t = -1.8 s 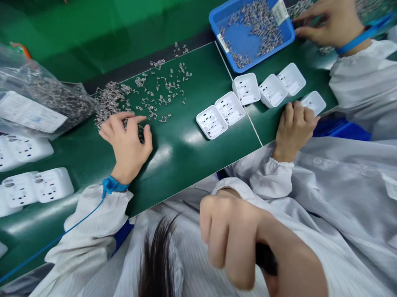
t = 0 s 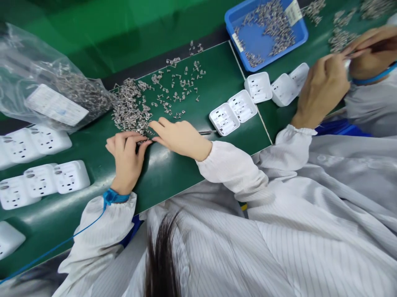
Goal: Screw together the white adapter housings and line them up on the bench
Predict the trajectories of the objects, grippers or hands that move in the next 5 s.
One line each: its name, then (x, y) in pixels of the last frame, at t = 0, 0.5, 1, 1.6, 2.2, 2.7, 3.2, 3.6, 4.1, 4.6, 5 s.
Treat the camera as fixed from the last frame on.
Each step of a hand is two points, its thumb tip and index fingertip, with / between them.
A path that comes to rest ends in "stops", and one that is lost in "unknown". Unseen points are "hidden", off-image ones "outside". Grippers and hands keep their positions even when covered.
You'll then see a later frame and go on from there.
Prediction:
thin metal tweezers: (205, 133) (199, 132) (197, 132) (195, 132) (194, 131) (192, 131) (193, 131) (193, 131) (194, 131) (197, 132) (198, 133)
small bunch of metal contact clips: (143, 140) (142, 139) (138, 138) (144, 139) (133, 147) (137, 147) (142, 143) (144, 142) (146, 141) (144, 141) (148, 141)
left hand: (149, 142)/(145, 140) (137, 139)/(132, 136) (141, 140)/(137, 132) (154, 143)/(151, 127) (140, 143)/(143, 140) (145, 146)/(144, 141) (143, 147)/(139, 143) (144, 145)/(142, 140) (146, 146)/(143, 137) (146, 148)/(141, 144) (146, 148)/(137, 142)
right hand: (154, 139)/(156, 128) (151, 137)/(155, 128) (151, 136)/(148, 128) (148, 134)/(155, 130) (148, 145)/(138, 138) (144, 146)/(142, 141) (148, 148)/(146, 144) (147, 146)/(147, 142) (146, 145)/(150, 140) (153, 143)/(142, 134) (154, 137)/(152, 133)

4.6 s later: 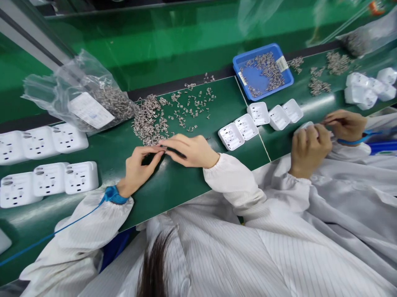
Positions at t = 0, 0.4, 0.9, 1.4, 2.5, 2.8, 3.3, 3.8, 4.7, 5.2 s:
white adapter housing: (231, 136) (231, 136) (231, 136) (233, 136) (186, 182) stops
small bunch of metal contact clips: (161, 148) (164, 147) (159, 148) hidden (156, 146) (148, 142) (149, 147) (141, 146) (129, 139) (153, 145)
left hand: (160, 155)/(157, 150) (161, 154)/(155, 147) (157, 151)/(159, 151) (172, 168)/(176, 170) (154, 155)/(157, 150) (157, 148)/(151, 131) (150, 148)/(151, 137) (143, 150)/(138, 143) (140, 138)/(130, 134) (156, 149)/(154, 143)
right hand: (170, 150)/(161, 141) (172, 145)/(168, 141) (169, 137)/(170, 137) (233, 149)/(235, 143) (157, 146)/(155, 139) (156, 142)/(154, 135) (158, 145)/(151, 138) (157, 148)/(161, 143) (168, 131)/(161, 125) (159, 146)/(153, 137)

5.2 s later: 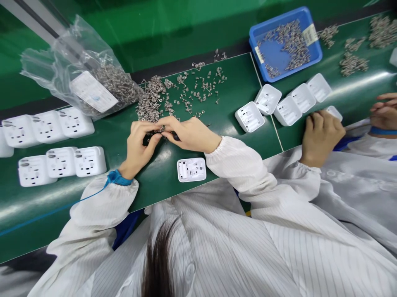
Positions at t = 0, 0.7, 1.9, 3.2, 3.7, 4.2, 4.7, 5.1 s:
small bunch of metal contact clips: (158, 131) (157, 129) (157, 132) (163, 134) (165, 137) (163, 137) (163, 133) (159, 132)
left hand: (161, 135)/(160, 129) (157, 135)/(157, 130) (158, 133)/(158, 129) (165, 136)/(162, 135) (170, 140)/(167, 140) (170, 140)/(167, 141) (165, 136)/(166, 134) (166, 136)/(163, 126)
right hand: (164, 132)/(158, 123) (165, 128)/(160, 124) (182, 106)/(174, 93) (164, 136)/(168, 132) (165, 133)/(172, 130) (169, 138)/(164, 133) (176, 121)/(175, 119) (183, 110)/(182, 108)

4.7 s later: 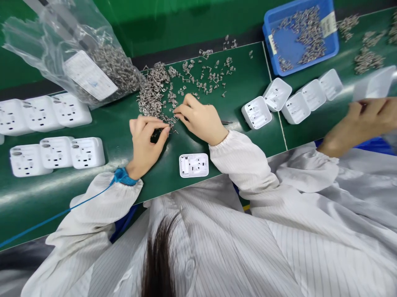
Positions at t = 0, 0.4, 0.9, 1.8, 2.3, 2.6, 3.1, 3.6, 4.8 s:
small bunch of metal contact clips: (165, 125) (161, 125) (163, 125) (162, 125) (156, 125) (160, 125) stops
left hand: (168, 130)/(168, 127) (167, 129)/(165, 119) (166, 130)/(166, 122) (166, 128)/(167, 122) (160, 130)/(157, 122) stops
right hand: (179, 113)/(178, 112) (187, 101)/(186, 99) (178, 118)/(179, 114) (184, 108)/(182, 106) (182, 106)/(175, 102) (174, 118)/(171, 117) (170, 124)/(168, 118) (173, 121)/(173, 118) (172, 134)/(173, 125)

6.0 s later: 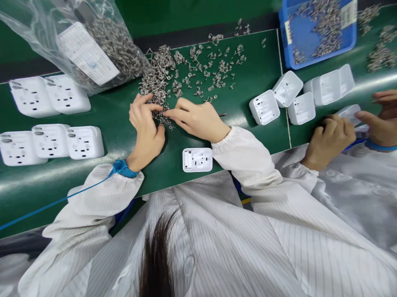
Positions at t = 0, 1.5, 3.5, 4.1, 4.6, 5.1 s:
small bunch of metal contact clips: (162, 118) (166, 119) (174, 116) (179, 117) (175, 118) (170, 115)
left hand: (160, 130)/(162, 111) (171, 123)/(169, 120) (169, 121)/(173, 120) (173, 121)/(176, 115) (173, 122)/(174, 122) (174, 125)/(172, 115)
right hand: (176, 115)/(167, 113) (190, 101)/(187, 88) unknown

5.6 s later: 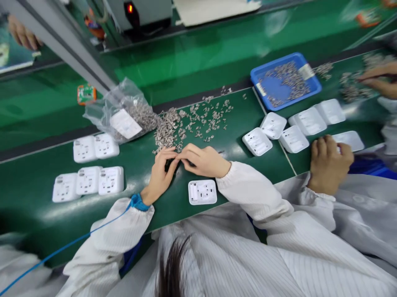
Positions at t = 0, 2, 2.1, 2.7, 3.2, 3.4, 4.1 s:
thin metal tweezers: hidden hidden (232, 152) (223, 157) (227, 151) (224, 152) hidden

